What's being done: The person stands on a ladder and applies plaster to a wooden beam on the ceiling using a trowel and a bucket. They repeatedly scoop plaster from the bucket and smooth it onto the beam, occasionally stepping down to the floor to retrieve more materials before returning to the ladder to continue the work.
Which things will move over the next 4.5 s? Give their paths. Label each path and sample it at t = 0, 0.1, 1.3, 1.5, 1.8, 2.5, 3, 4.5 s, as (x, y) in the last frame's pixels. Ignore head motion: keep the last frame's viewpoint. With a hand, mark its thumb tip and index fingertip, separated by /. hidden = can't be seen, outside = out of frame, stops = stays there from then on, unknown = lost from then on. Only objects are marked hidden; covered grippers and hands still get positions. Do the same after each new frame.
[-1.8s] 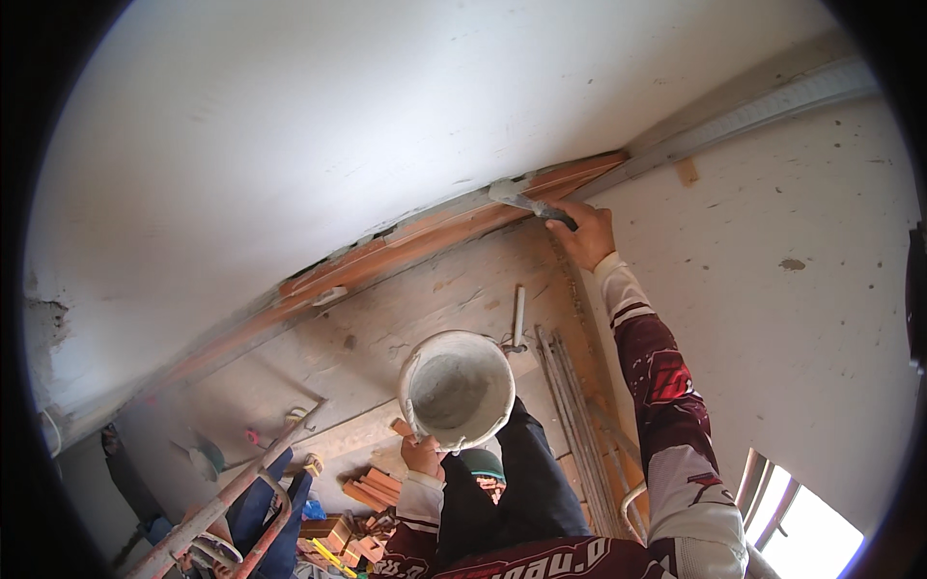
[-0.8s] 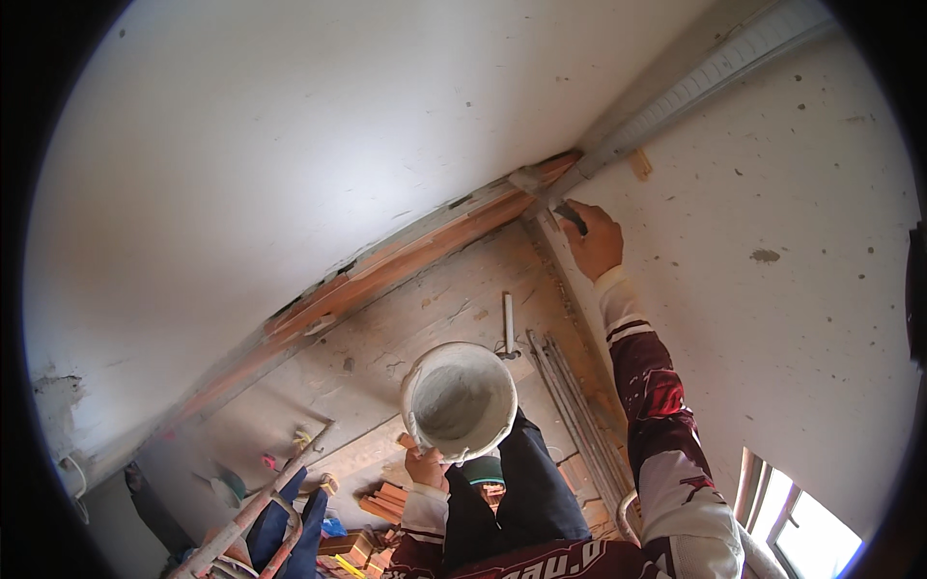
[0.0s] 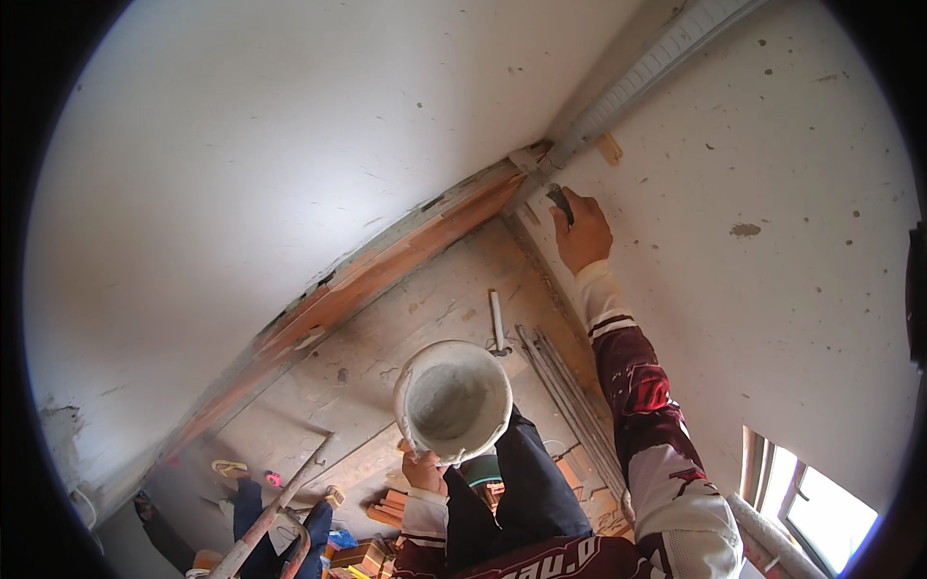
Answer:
white mortar bucket: (453, 401) (452, 402) (384, 418) (374, 417) (374, 409) (372, 409) (375, 402) (373, 428)
putty knife with green and black handle: (546, 184) (547, 185) (478, 234) (444, 248) (390, 300) (396, 379) (391, 404) (350, 283)
left hand: (435, 454)/(423, 439) (435, 454)/(422, 439) (371, 464)/(364, 455) (365, 463)/(360, 454) (363, 455)/(357, 446) (357, 452)/(346, 446) (359, 448)/(349, 443) (365, 473)/(356, 467)
right hand: (560, 210)/(568, 190) (564, 217)/(572, 194) (462, 274)/(490, 248) (435, 289)/(458, 261) (400, 339)/(405, 310) (410, 394)/(407, 386) (412, 409)/(405, 392) (365, 296)/(377, 278)

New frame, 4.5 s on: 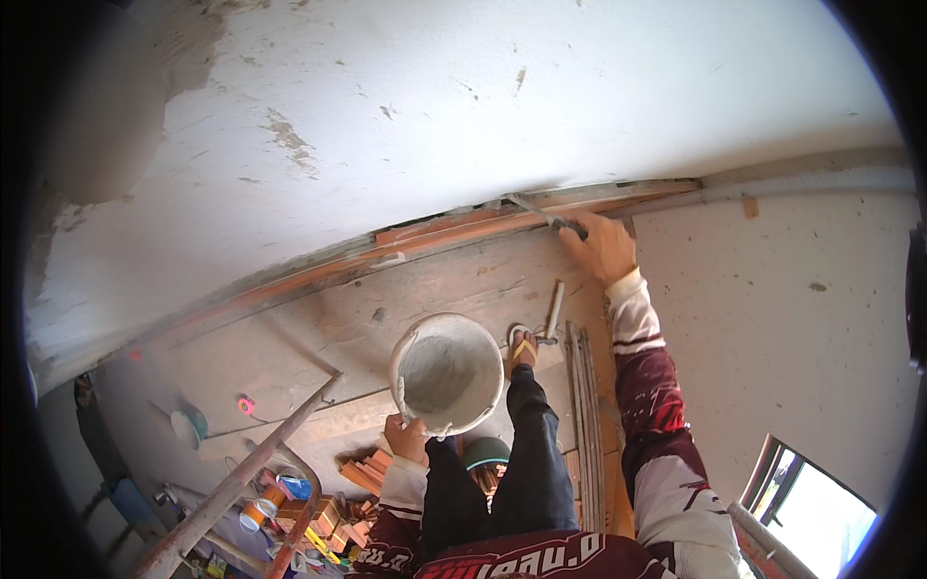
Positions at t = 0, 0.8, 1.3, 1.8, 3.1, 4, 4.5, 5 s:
white mortar bucket: (446, 373) (450, 380) (469, 360) (492, 351) (440, 391) (453, 381) (460, 386) (479, 369)
putty knife with green and black handle: (546, 216) (555, 218) (490, 345) (479, 342) (533, 215) (597, 214) (618, 210) (527, 331)
left hand: (422, 421)/(410, 413) (424, 424)/(413, 417) (437, 406)/(428, 400) (451, 400)/(443, 390) (419, 433)/(410, 426) (429, 429)/(417, 420) (433, 434)/(422, 422) (449, 412)/(440, 404)
right hand: (567, 233)/(571, 222) (575, 239)/(577, 220) (512, 348)/(509, 339) (497, 353)/(493, 341) (563, 226)/(566, 226) (614, 235)/(618, 222) (637, 231)/(640, 219) (560, 336)/(556, 328)

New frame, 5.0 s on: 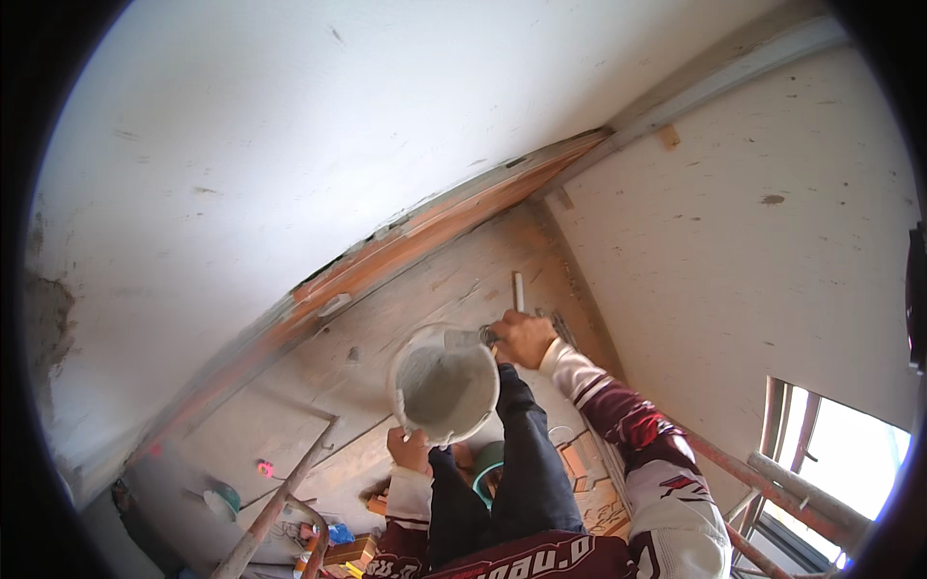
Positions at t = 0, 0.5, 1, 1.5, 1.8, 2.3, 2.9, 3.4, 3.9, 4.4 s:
white mortar bucket: (443, 384) (475, 353) (485, 329) (455, 380) (427, 408) (427, 395) (441, 398) (457, 387) (471, 373) (506, 330)
putty knife with green and black handle: (474, 337) (474, 341) (519, 306) (557, 180) (552, 170) (539, 188) (586, 170) (593, 170) (589, 194) (510, 312)
left hand: (424, 431)/(414, 425) (435, 405)/(429, 399) (454, 380)/(450, 370) (436, 428)/(427, 417) (414, 450)/(404, 447) (413, 444)/(402, 439) (423, 444)/(413, 437) (431, 436)/(421, 425) (443, 416)/(434, 403) (465, 381)/(456, 375)
right hand: (508, 335)/(503, 327) (486, 351)/(484, 340) (538, 322)/(540, 304) (578, 195)/(583, 184) (569, 175)/(576, 167) (555, 204)/(565, 192) (604, 181)/(608, 172) (609, 186)/(612, 178) (607, 225)/(609, 210) (517, 327)/(515, 319)

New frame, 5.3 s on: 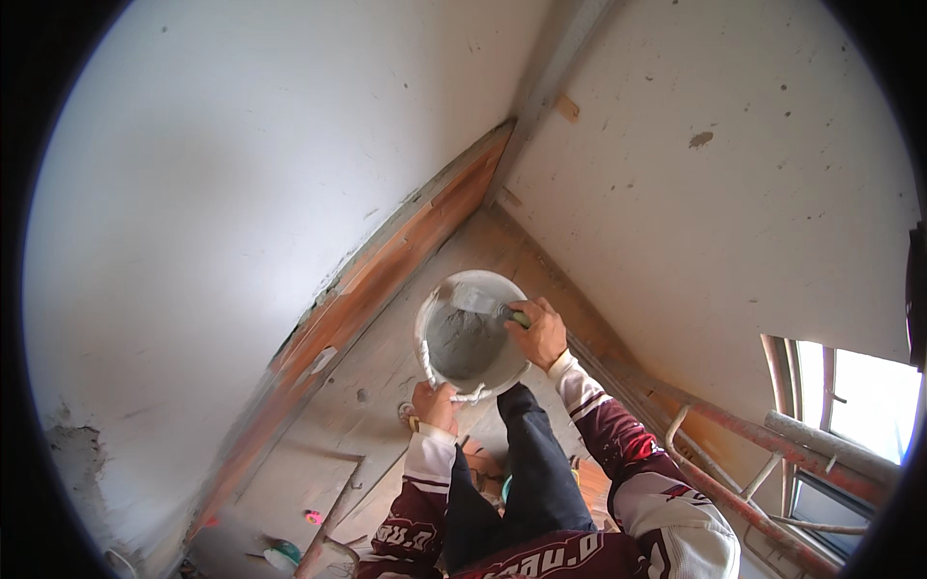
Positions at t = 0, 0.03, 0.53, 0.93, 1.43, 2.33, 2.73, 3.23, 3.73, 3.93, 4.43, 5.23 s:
white mortar bucket: (474, 334) (475, 334) (429, 419) (418, 461) (428, 442) (423, 445) (432, 441) (426, 396) (432, 390) (435, 388) (442, 371) (447, 373)
putty knife with green and black handle: (494, 307) (499, 299) (525, 139) (505, 121) (519, 134) (519, 140) (513, 158) (436, 376) (426, 391) (426, 396) (448, 350) (436, 380)
left hand: (451, 387)/(441, 380) (450, 386)/(440, 380) (419, 467)/(410, 461) (412, 504)/(405, 500) (419, 494)/(413, 487) (412, 493)/(405, 487) (424, 487)/(419, 481) (418, 452)/(409, 448) (418, 445)/(410, 441) (420, 443)/(410, 437) (425, 426)/(416, 423) (422, 427)/(415, 423)
right hand: (514, 325)/(516, 305) (519, 318)/(521, 298) (547, 160)/(548, 149) (518, 96)/(522, 97) (535, 142)/(544, 138) (533, 156)/(535, 146) (533, 178)/(538, 161) (455, 379)/(444, 371) (447, 394)/(432, 384) (448, 398)/(433, 388) (467, 355)/(455, 345) (457, 388)/(443, 374)

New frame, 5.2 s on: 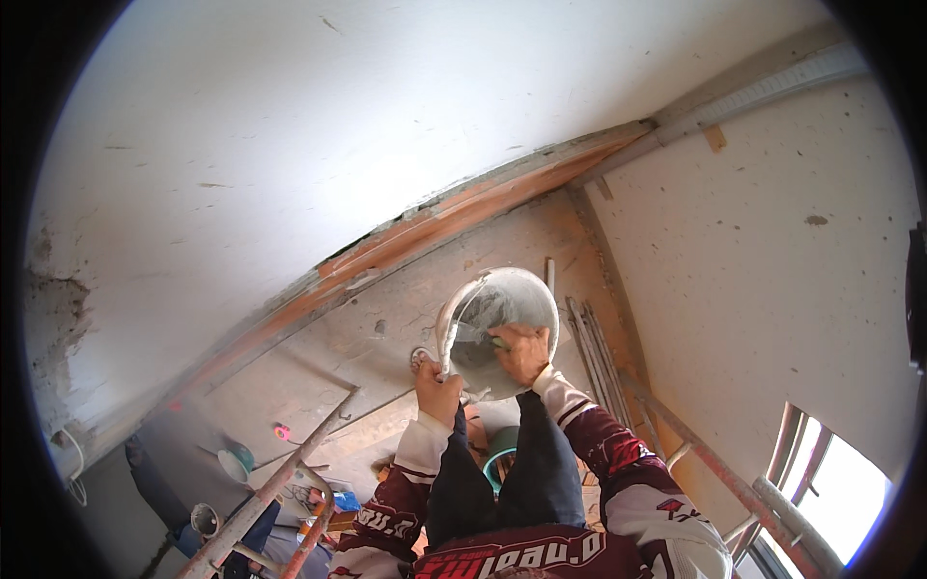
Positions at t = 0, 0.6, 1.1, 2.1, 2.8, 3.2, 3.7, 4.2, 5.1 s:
white mortar bucket: (497, 333) (527, 290) (485, 354) (454, 384) (451, 388) (455, 387) (460, 390) (457, 386) (464, 379)
putty knife with green and black handle: (485, 337) (559, 286) (653, 187) (664, 115) (642, 162) (660, 153) (659, 131) (665, 150) (470, 353)
left hand: (452, 380)/(446, 373) (483, 346)/(477, 335) (452, 405)/(445, 393) (429, 439)/(420, 429) (422, 441)/(415, 430) (427, 439)/(420, 427) (431, 440)/(423, 429) (436, 434)/(434, 428) (453, 426)/(446, 426)
right hand: (503, 351)/(495, 333) (580, 317)/(581, 294) (655, 208)/(667, 192) (676, 112)/(681, 111) (653, 186)/(661, 179) (666, 164)/(672, 160) (669, 134)/(675, 132) (677, 161)/(682, 154) (488, 355)/(477, 345)

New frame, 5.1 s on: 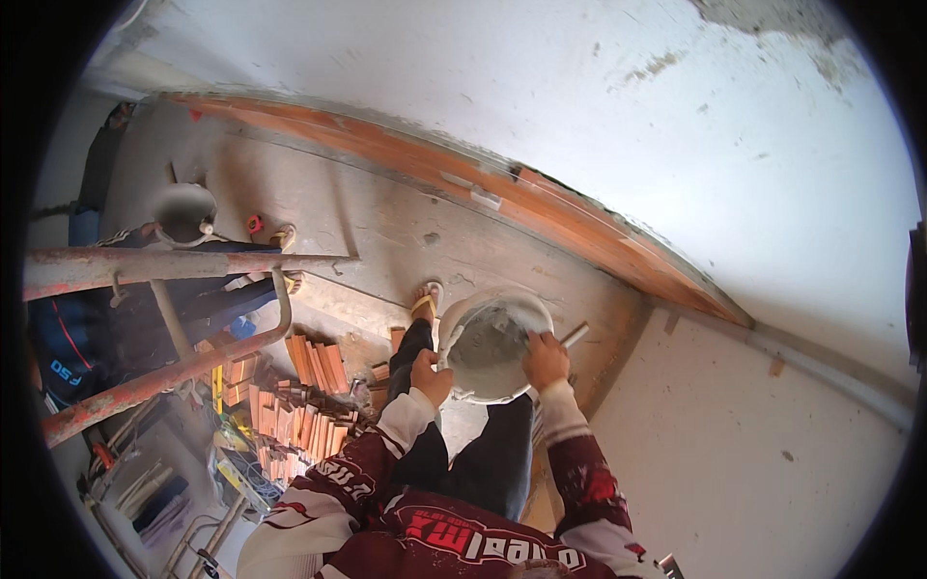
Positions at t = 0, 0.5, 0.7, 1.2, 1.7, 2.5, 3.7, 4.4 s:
white mortar bucket: (494, 346) (500, 347) (497, 343) (524, 308) (504, 302) (448, 352) (495, 329) (507, 322)
putty knife with green and black handle: (520, 334) (491, 334) (488, 343) (529, 321) (579, 236) (578, 211) (525, 314) (492, 325)
left hand: (448, 370)/(441, 364) (456, 363)/(448, 354) (451, 361)/(443, 352) (472, 332)/(467, 322) (451, 343)/(448, 325) (402, 384)/(398, 372) (441, 357)/(436, 348) (450, 341)/(447, 329)
right hand: (532, 349)/(531, 334) (498, 350)/(493, 334) (496, 358)/(491, 338) (546, 350)/(547, 328) (592, 268)/(598, 247) (600, 231)/(602, 221) (538, 336)/(535, 323) (513, 347)/(508, 330)

